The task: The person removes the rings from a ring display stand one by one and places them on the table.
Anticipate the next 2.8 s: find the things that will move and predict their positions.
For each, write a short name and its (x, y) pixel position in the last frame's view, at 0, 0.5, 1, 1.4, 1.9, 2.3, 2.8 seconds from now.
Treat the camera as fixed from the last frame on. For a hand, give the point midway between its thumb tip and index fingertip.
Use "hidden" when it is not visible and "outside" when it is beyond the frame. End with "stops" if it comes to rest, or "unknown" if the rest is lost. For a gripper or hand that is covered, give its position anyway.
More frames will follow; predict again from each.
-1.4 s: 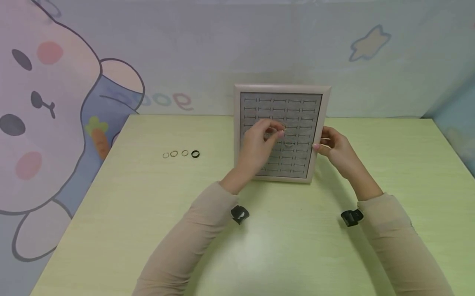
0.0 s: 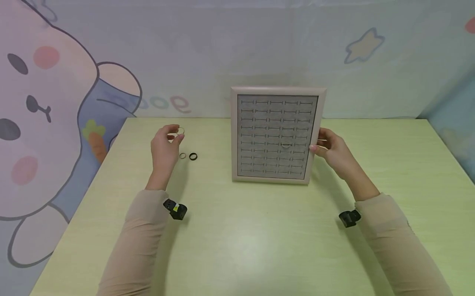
gold ring: (180, 131) (161, 148) (155, 158) stops
left hand: (184, 131) (165, 146) (158, 156) (159, 158) (159, 156) (171, 140) (203, 124)

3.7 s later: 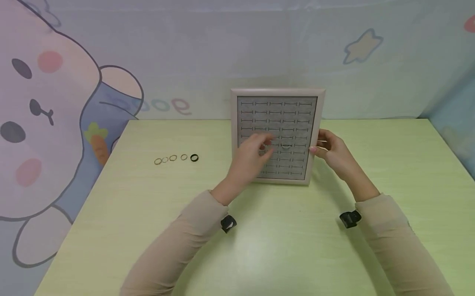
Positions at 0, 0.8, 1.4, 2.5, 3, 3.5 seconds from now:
silver ring: (286, 147) (286, 147) (286, 147) (236, 126) (176, 124) (150, 153)
left hand: (271, 145) (282, 150) (282, 152) (236, 127) (181, 125) (154, 150)

